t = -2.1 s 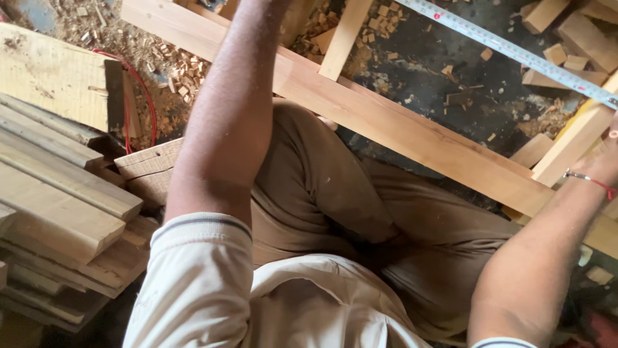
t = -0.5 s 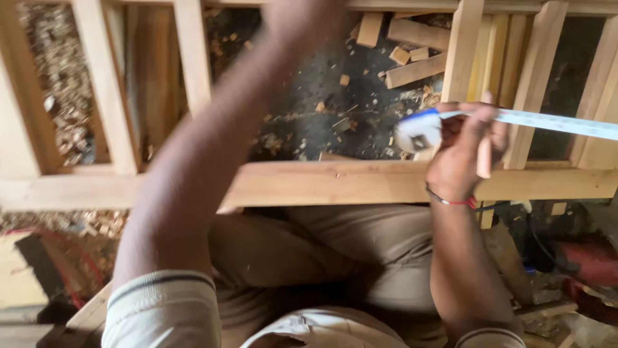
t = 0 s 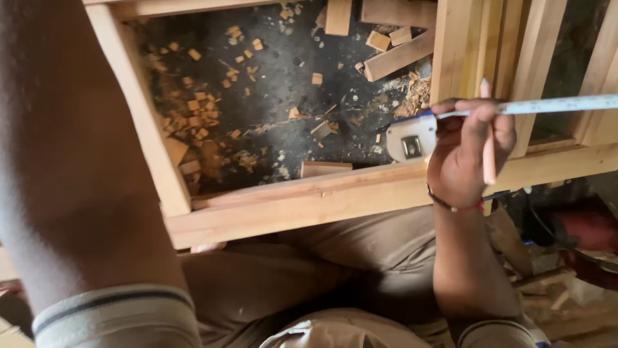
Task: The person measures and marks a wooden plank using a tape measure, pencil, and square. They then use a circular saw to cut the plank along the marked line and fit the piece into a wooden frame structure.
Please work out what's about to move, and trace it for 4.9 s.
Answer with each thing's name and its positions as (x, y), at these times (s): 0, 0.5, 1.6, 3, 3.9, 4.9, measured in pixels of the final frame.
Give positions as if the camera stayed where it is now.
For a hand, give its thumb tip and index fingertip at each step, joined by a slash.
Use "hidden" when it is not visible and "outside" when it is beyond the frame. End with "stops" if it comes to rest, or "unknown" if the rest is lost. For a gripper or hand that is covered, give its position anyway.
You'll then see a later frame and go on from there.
blue and white tape measure: (411, 139) (408, 198) (376, 219) (372, 225) (371, 217) (379, 235)
pale pink pencil: (488, 133) (467, 209) (423, 225) (415, 232) (409, 224) (414, 244)
narrow light wooden plank: hidden (324, 191) (263, 220) (245, 275) (250, 223) (121, 285)
right hand: (486, 107)/(464, 107) (473, 193)/(455, 179) (414, 217)/(411, 203) (402, 220)/(400, 206) (399, 211)/(398, 201) (406, 226)/(406, 215)

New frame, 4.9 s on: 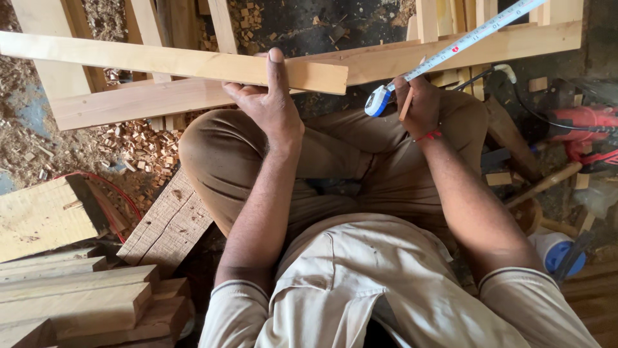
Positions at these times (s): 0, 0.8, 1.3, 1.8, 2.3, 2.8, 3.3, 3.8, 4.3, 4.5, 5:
blue and white tape measure: (378, 101) (376, 141) (314, 186) (329, 179) (353, 164) (371, 145) (362, 149) (349, 157) (335, 168) (326, 174) (322, 177)
pale pink pencil: (408, 102) (427, 120) (401, 139) (379, 145) (382, 146) (394, 134) (388, 133) (380, 136) (364, 140) (364, 139) (368, 130)
narrow light wooden plank: (179, 62) (151, 79) (128, 90) (152, 97) (170, 97) (174, 95) (178, 46) (200, 62) (230, 52) (225, 42) (249, 49)
left hand: (274, 58)/(242, 58) (293, 73)/(239, 58) (298, 71)/(244, 62) (269, 68)/(243, 69) (253, 69)/(228, 68) (255, 68)/(226, 65) (216, 55)/(219, 55) (196, 66)/(224, 51) (203, 67)/(242, 15) (209, 69)/(253, 17) (226, 63)/(272, 14)
right hand: (398, 77)/(398, 78) (418, 118)/(408, 109) (390, 139)/(380, 128) (366, 140)/(357, 145) (369, 136)/(357, 144) (381, 121)/(369, 127) (375, 123)/(364, 128) (365, 126)/(358, 131) (346, 139)/(352, 143) (343, 140)/(348, 131) (351, 133)/(350, 115)

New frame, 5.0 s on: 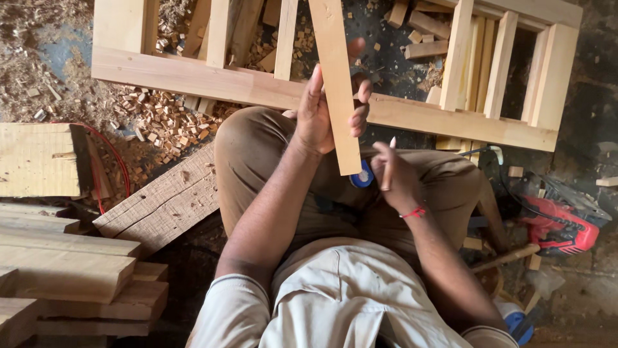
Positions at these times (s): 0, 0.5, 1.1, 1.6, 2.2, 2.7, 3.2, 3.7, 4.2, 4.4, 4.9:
blue and white tape measure: (361, 175) (361, 175) (361, 175) (361, 175) (361, 175) (361, 175) (361, 175) (371, 173) (378, 172) (400, 161) (407, 145)
pale pink pencil: (389, 164) (394, 140) (381, 141) (411, 136) (411, 109) (405, 198) (425, 130) (425, 122) (419, 169) (410, 167) (412, 159)
narrow light wooden plank: (333, 63) (364, 60) (363, 54) (376, 54) (376, 52) (365, 52) (303, 94) (317, 106) (340, 102) stops
left hand: (314, 66)/(359, 43) (344, 90)/(377, 72) (345, 90)/(374, 75) (347, 97)/(380, 100) (350, 94)/(385, 94) (348, 90)/(375, 68) (366, 102)/(356, 109) (391, 183)/(375, 161) (359, 186)/(369, 162) (373, 180)/(392, 155) (386, 160)/(383, 137)
right hand: (374, 163)/(376, 147) (376, 123)/(383, 111) (367, 123)/(370, 113) (394, 114)/(399, 106) (388, 105)/(391, 92) (381, 189)/(388, 171) (402, 134)/(420, 115) (405, 135)/(416, 111) (410, 160)/(407, 150) (395, 167)/(394, 152) (392, 167)/(394, 151)

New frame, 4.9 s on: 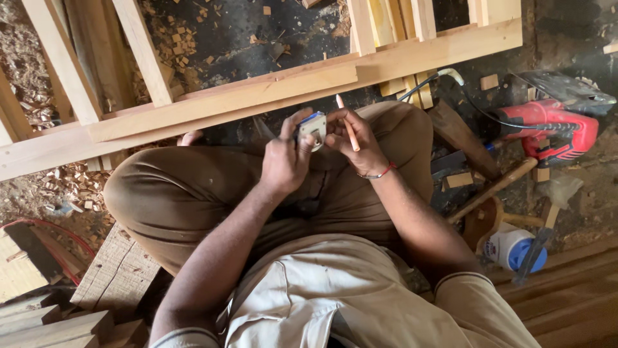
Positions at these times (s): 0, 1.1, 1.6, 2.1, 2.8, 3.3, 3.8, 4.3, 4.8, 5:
blue and white tape measure: (312, 130) (190, 104) (97, 130) (146, 123) (198, 97) (197, 92) stops
pale pink pencil: (348, 123) (389, 81) (379, 77) (373, 63) (443, 45) (391, 28) (299, 82) (296, 86) stops
narrow light wooden plank: (224, 102) (224, 102) (224, 102) (268, 99) (342, 71) (334, 67) stops
left hand: (315, 139)/(306, 112) (210, 115)/(204, 97) (105, 124)/(97, 124) (160, 116)/(151, 118) (196, 91)/(200, 94) (192, 92)/(208, 85) (191, 93)/(208, 84) unknown
right hand: (327, 141)/(326, 120) (361, 77)/(364, 80) (362, 68)/(368, 64) (354, 89)/(354, 64) (424, 72)/(427, 54) (411, 18)/(375, 9) (277, 81)/(277, 79) (274, 84)/(275, 81) stops

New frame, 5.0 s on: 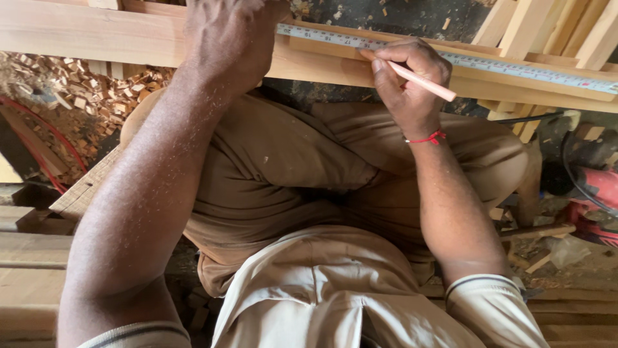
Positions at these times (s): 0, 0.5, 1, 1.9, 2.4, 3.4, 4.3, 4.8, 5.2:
blue and white tape measure: (277, 28) (274, 33) (281, 34) (349, 200) stops
pale pink pencil: (408, 74) (424, 76) outside (507, 222) outside (512, 102) (518, 101) (518, 98) (543, 99)
narrow light wooden plank: (464, 70) (464, 70) (464, 70) (464, 70) (464, 70) (485, 72) (484, 67) (482, 64) (480, 74)
dark metal try square: (524, 296) (524, 296) (524, 296) (538, 289) (588, 276) (402, 57) (412, 33) (412, 31) (411, 23)
left hand: (253, 15)/(284, 1) (252, 22)/(285, 15) (293, 52)/(288, 46) (383, 187)/(390, 159) (479, 273)/(512, 214) (448, 156)/(437, 134) (456, 87)/(470, 65) stops
right hand: (378, 59)/(383, 56) (393, 60)/(393, 59) outside (484, 226)/(497, 212) (597, 308)/(597, 292) (469, 107)/(493, 83) (474, 104)/(494, 81) (474, 105)/(491, 81) (515, 90)/(518, 55)

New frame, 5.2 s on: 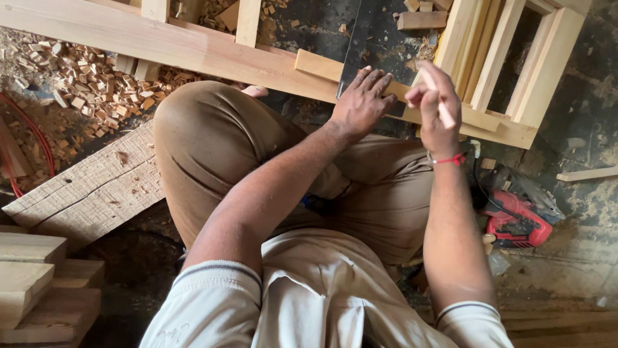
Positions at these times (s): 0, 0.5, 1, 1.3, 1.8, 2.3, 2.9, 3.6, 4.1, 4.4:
pale pink pencil: (436, 97) (367, 57) (366, 35) (336, 103) (435, 114) (434, 107) (440, 107) (413, 69) (366, 53) (369, 38)
dark metal try square: (356, 60) (360, 43) (363, 32) (363, 52) (359, 60) stops
left hand: (384, 107)/(390, 96) (376, 107)/(380, 100) (379, 109)/(384, 100) (379, 110)/(385, 100) (391, 114)/(402, 99) (395, 114)/(404, 101) (390, 109)/(399, 93) (391, 110)/(393, 105) (387, 108)/(391, 101) (385, 112)/(390, 105)
right hand: (421, 91)/(419, 73) (346, 65)/(348, 67) (347, 46)/(351, 49) (336, 95)/(333, 93) (433, 115)/(431, 93) (424, 110)/(424, 95) (423, 109)/(431, 95) (393, 67)/(386, 64) (347, 66)/(353, 67) (351, 52)/(354, 54)

